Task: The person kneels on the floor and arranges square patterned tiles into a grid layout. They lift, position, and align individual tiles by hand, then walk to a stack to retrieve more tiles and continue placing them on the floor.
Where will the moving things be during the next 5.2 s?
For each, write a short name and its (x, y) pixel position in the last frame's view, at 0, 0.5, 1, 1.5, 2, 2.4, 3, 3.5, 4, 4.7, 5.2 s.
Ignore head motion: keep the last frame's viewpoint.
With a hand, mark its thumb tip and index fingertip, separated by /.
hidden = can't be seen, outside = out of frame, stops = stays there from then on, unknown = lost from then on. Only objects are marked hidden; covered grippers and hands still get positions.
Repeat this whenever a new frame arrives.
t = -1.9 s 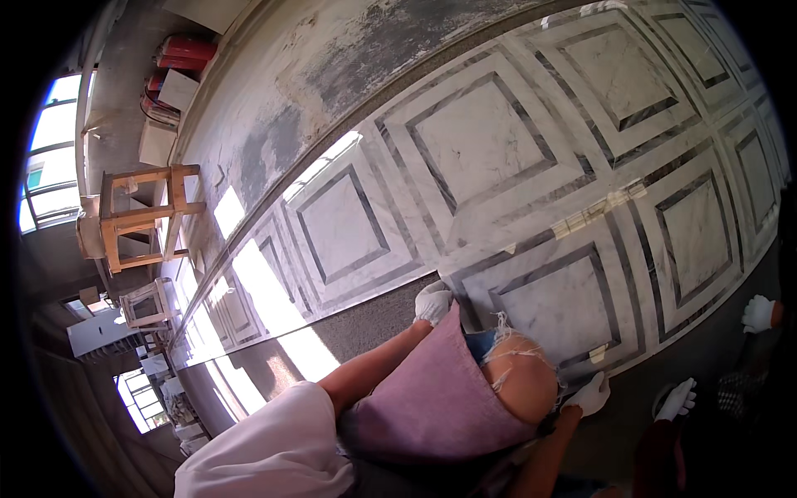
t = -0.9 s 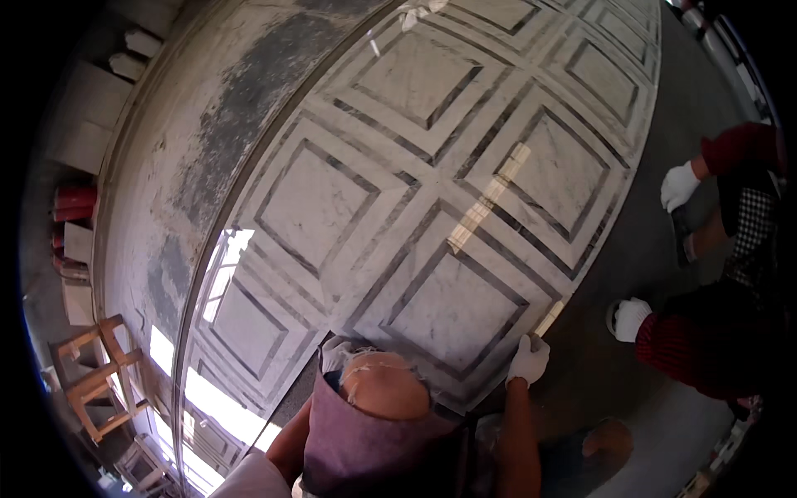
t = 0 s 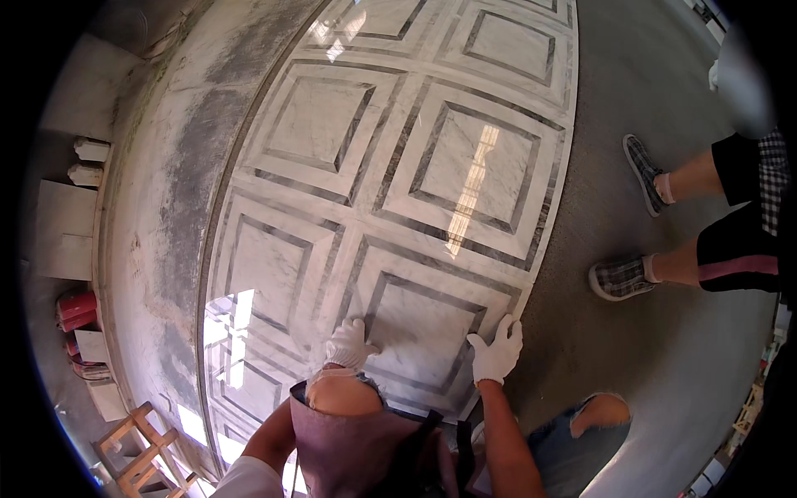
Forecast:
left hand: (378, 351)/(358, 327) (376, 347)/(358, 325) (370, 446)/(359, 430) outside unknown
right hand: (472, 338)/(510, 316) (474, 339)/(504, 314) (488, 432)/(494, 411) outside outside unknown

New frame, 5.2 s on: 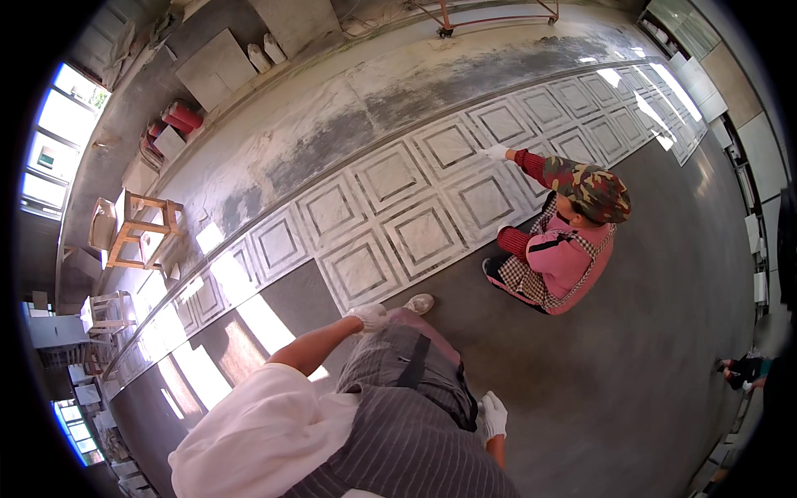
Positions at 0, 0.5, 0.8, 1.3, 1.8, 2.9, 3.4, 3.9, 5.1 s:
left hand: (387, 321)/(383, 320) (358, 296)/(356, 295) (366, 292)/(364, 292) (418, 309)/(412, 307) (446, 321)/(437, 310) (442, 311)/(434, 306) (445, 313)/(438, 308) (447, 319)/(440, 315) (448, 317)/(442, 316)
right hand: (485, 397)/(486, 392) (475, 371)/(478, 366) (482, 356)/(487, 352) (494, 320)/(496, 317) (461, 318)/(479, 309) (457, 311)/(476, 300) (461, 313)/(480, 301) (463, 318)/(481, 307) (469, 317)/(485, 304)

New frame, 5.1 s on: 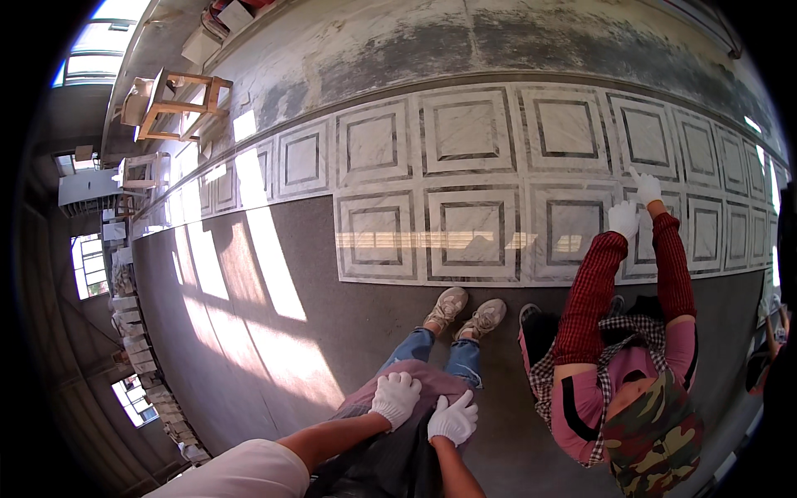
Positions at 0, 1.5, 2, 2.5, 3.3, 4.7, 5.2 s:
left hand: (417, 394)/(412, 387) (417, 395)/(411, 385) (417, 395)/(411, 384) (416, 396)/(411, 385) (355, 376)/(353, 371) (217, 343)/(224, 340) (157, 207)/(162, 209)
right hand: (444, 399)/(473, 395) (441, 397)/(469, 394) (442, 396)/(470, 393) (441, 397)/(469, 394) (521, 399)/(522, 395) (290, 332)/(302, 333) (191, 182)/(210, 190)

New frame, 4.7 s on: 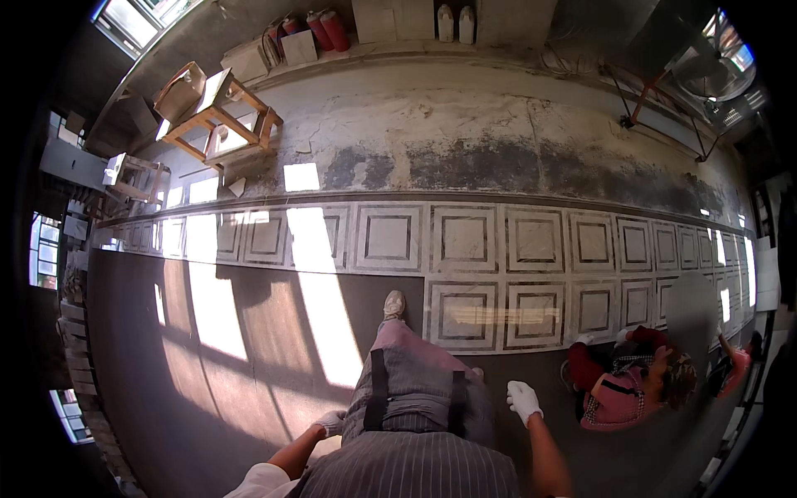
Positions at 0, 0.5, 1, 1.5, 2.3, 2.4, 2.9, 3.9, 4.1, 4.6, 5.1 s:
left hand: (356, 423)/(354, 418) (278, 261)/(280, 264) outside (554, 75)/(553, 77) (622, 113)/(625, 123) (625, 116)/(627, 126) (642, 131)/(640, 134) (650, 109)/(649, 110) (642, 107)/(641, 109) (604, 168)/(603, 166) (593, 212)/(591, 213)
right hand: (510, 385)/(507, 386) (460, 267)/(475, 278) (549, 118)/(546, 126) (584, 109)/(583, 119) (611, 139)/(608, 144) (612, 139)/(610, 144) (628, 127)/(622, 129) (629, 102)/(624, 101) (623, 103)/(618, 101) (609, 123)/(607, 119) (580, 216)/(581, 216)

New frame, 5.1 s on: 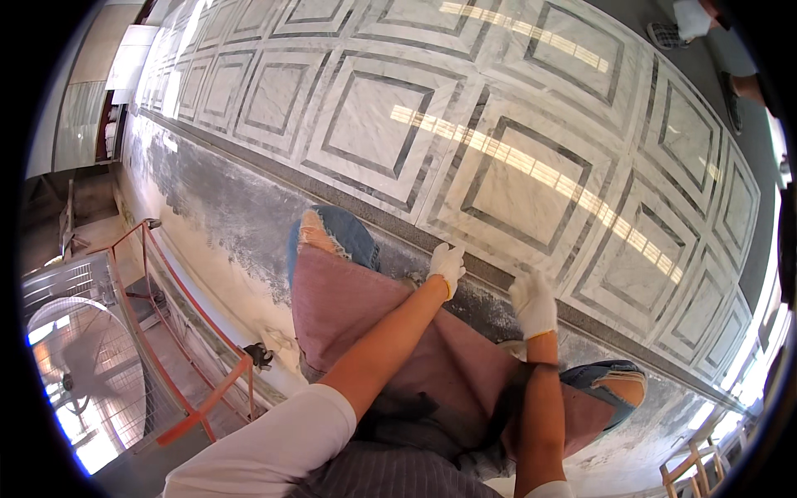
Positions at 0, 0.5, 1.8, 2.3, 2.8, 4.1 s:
left hand: (461, 247)/(454, 242) (447, 233)/(451, 235) (434, 229)/(442, 229) (441, 232)/(440, 226) (479, 245)/(496, 243) (497, 244)/(501, 239)
right hand: (543, 272)/(538, 268) (516, 278)/(511, 275) (523, 270)/(516, 269) (528, 272)/(522, 266) (541, 274)/(533, 265) (631, 192)/(616, 183)

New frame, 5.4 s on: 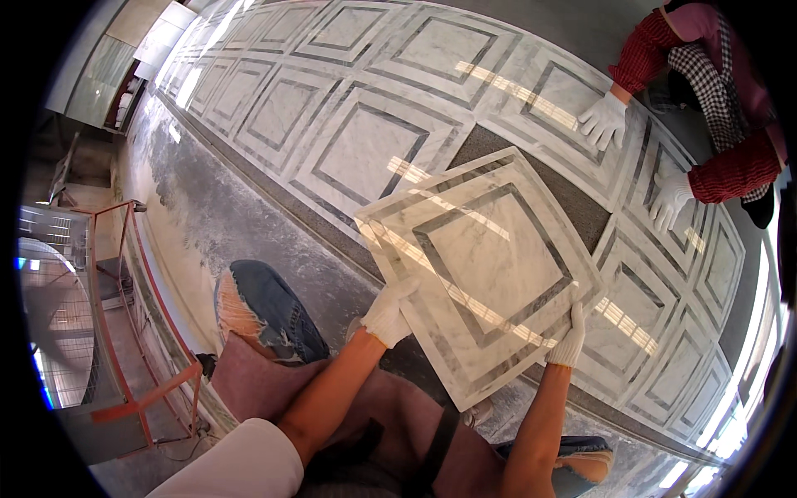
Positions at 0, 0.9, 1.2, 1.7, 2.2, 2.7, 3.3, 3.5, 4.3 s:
square cream marble tile with gray frames: (491, 264) (486, 259) (481, 262) (478, 262) (467, 257) (494, 255) (507, 238) stops
left hand: (417, 281)/(427, 274) (416, 282)/(424, 274) (411, 280)/(418, 271) (406, 270)/(416, 265) (384, 258)/(386, 250) (426, 205)/(432, 204) (457, 179)/(459, 180) (462, 180)/(460, 180) (471, 175)/(444, 174)
right hand: (577, 303)/(572, 289) (596, 258)/(608, 251) (560, 233)/(577, 232) (550, 235)/(570, 231) (544, 236)/(555, 240) (566, 289)/(562, 303) stops

